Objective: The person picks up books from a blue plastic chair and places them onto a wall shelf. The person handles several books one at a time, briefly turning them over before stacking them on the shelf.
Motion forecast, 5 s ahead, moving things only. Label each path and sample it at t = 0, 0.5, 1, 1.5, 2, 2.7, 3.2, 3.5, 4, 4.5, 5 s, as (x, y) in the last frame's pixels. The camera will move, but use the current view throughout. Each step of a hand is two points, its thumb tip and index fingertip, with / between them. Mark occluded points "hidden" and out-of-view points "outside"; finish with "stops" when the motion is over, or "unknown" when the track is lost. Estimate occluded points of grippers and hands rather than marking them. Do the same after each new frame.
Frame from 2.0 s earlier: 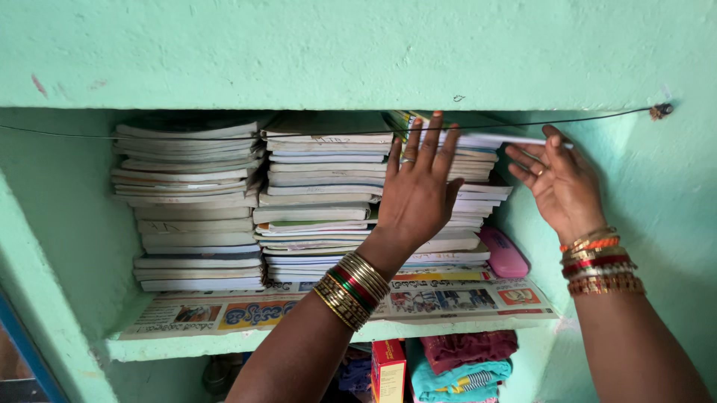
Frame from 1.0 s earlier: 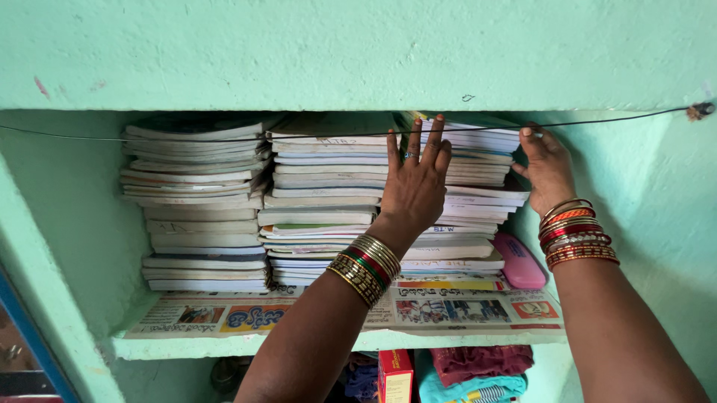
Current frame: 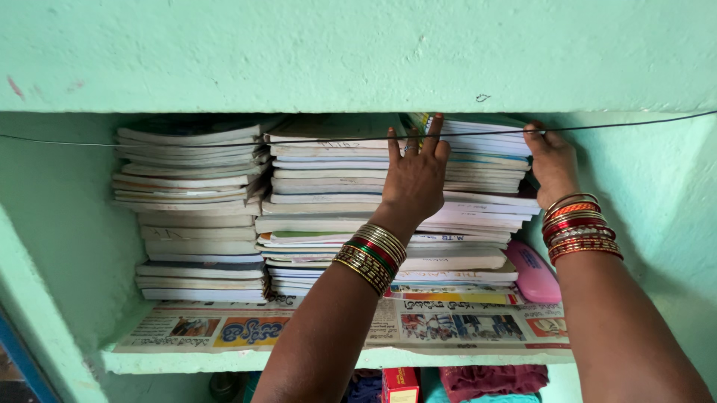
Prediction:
left hand: (428, 172)/(435, 149) (426, 175)/(434, 150) (426, 191)/(434, 152) (437, 232)/(433, 183) (360, 281)/(410, 242) (291, 366)/(362, 335) outside outside outside outside outside
right hand: (527, 129)/(525, 133) (522, 139)/(523, 135) (517, 165)/(526, 156) (507, 192)/(508, 187) (523, 283)/(483, 246) outside/(455, 374) outside outside outside outside outside

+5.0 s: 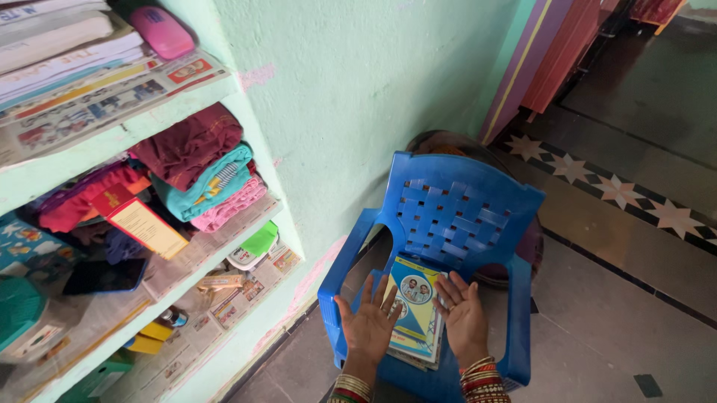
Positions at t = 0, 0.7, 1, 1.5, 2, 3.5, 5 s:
blue and yellow notebook with round photos: (412, 302) (412, 302) (412, 302) (409, 288) (410, 305) (407, 272) (387, 233)
left hand: (333, 295)/(373, 275) (336, 311)/(365, 305) (331, 312)/(359, 310) (336, 306)/(364, 303) (342, 301)/(370, 298) (348, 283)/(356, 280) (349, 267)/(351, 247)
right hand: (475, 284)/(451, 274) (433, 307)/(425, 314) (394, 307)/(421, 302) (389, 340)/(406, 314) (410, 333)/(430, 327) (436, 312)/(434, 287) (439, 278)/(432, 245)

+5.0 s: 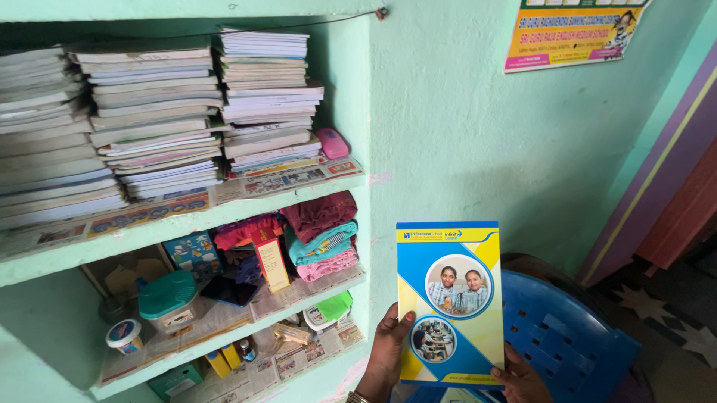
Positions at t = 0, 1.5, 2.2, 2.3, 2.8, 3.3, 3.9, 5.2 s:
blue and yellow notebook with round photos: (449, 305) (331, 231) (256, 229) (255, 226) (248, 209) (287, 155) (310, 102) (285, 42)
left hand: (413, 312)/(418, 300) (307, 260)/(317, 242) (245, 235)/(247, 205) (235, 236)/(233, 200) (210, 228)/(209, 185) (254, 176)/(253, 143) (286, 114)/(282, 91) (285, 92)/(286, 67)
right hand: (490, 366)/(491, 337) (399, 267)/(407, 241) (287, 280)/(261, 258) (267, 275)/(249, 260) (291, 255)/(273, 231) (314, 203)/(299, 183) (335, 150)/(323, 129) (313, 66)/(315, 44)

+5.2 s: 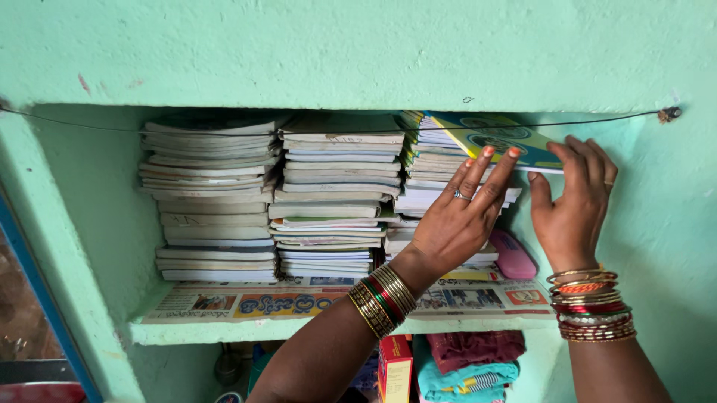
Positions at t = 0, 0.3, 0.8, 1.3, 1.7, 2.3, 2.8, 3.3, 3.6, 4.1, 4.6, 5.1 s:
blue and yellow notebook with round photos: (499, 140) (500, 137) (488, 129) (488, 122) (476, 120) (475, 120) (473, 118) (467, 117) stops
left hand: (496, 208)/(503, 176) (494, 202)/(501, 171) (454, 177)/(473, 138) (434, 172)/(452, 132) (414, 172)/(451, 133) (427, 164)/(427, 147) (423, 162)/(423, 149) (422, 161)/(421, 148) stops
right hand: (536, 175)/(553, 151) (523, 182)/(569, 152) (514, 176)/(540, 132) (512, 176)/(549, 131) (502, 177)/(532, 127) (509, 181)/(521, 129) (510, 180)/(520, 122) (503, 173)/(510, 119) (500, 174)/(512, 119) (491, 176)/(511, 128) stops

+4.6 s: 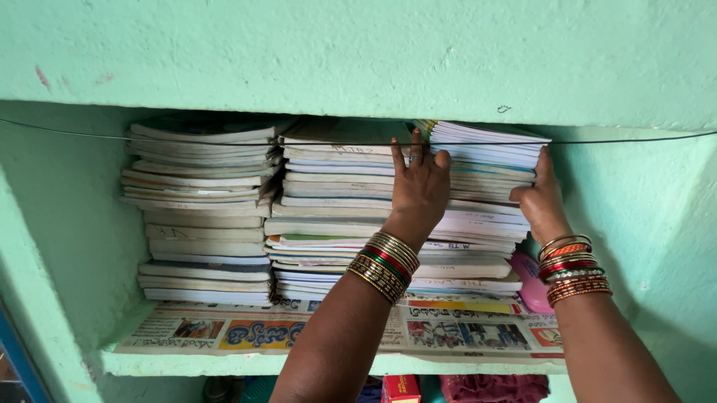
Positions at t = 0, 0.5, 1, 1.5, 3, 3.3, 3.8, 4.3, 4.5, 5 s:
left hand: (438, 176)/(434, 162) (439, 174)/(435, 161) (427, 201)/(436, 155) (463, 293)/(437, 243) outside outside outside outside outside outside
right hand: (514, 196)/(540, 147) (513, 196)/(545, 145) (507, 220)/(527, 170) (483, 295)/(506, 246) outside outside outside outside outside outside

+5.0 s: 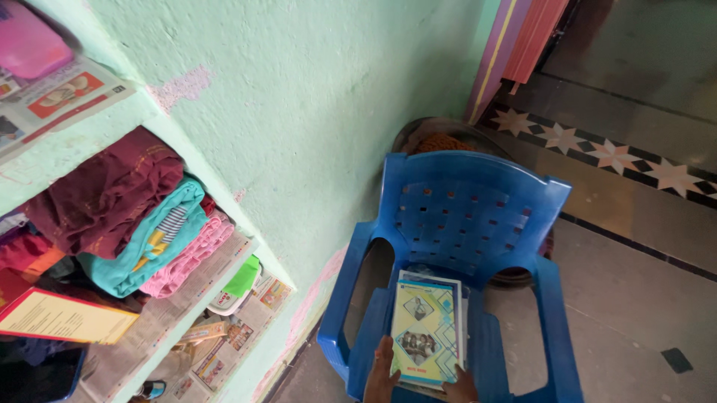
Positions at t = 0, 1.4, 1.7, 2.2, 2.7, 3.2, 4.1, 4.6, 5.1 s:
pale yellow notebook with diamond photos: (426, 332) (424, 345) (447, 355) (415, 312) (468, 347) (518, 348) outside (515, 369) (379, 385)
left hand: (375, 340)/(386, 331) (370, 347)/(380, 337) (386, 349)/(389, 337) (407, 331)/(422, 306) (428, 383)/(434, 336) outside/(444, 340) outside/(512, 388) outside outside
right hand: (435, 377)/(452, 361) (438, 372)/(443, 360) (460, 368)/(459, 346) (462, 379)/(446, 349) (541, 385)/(566, 333) (589, 399)/(558, 348) outside (635, 390)/(592, 338) outside/(508, 361)

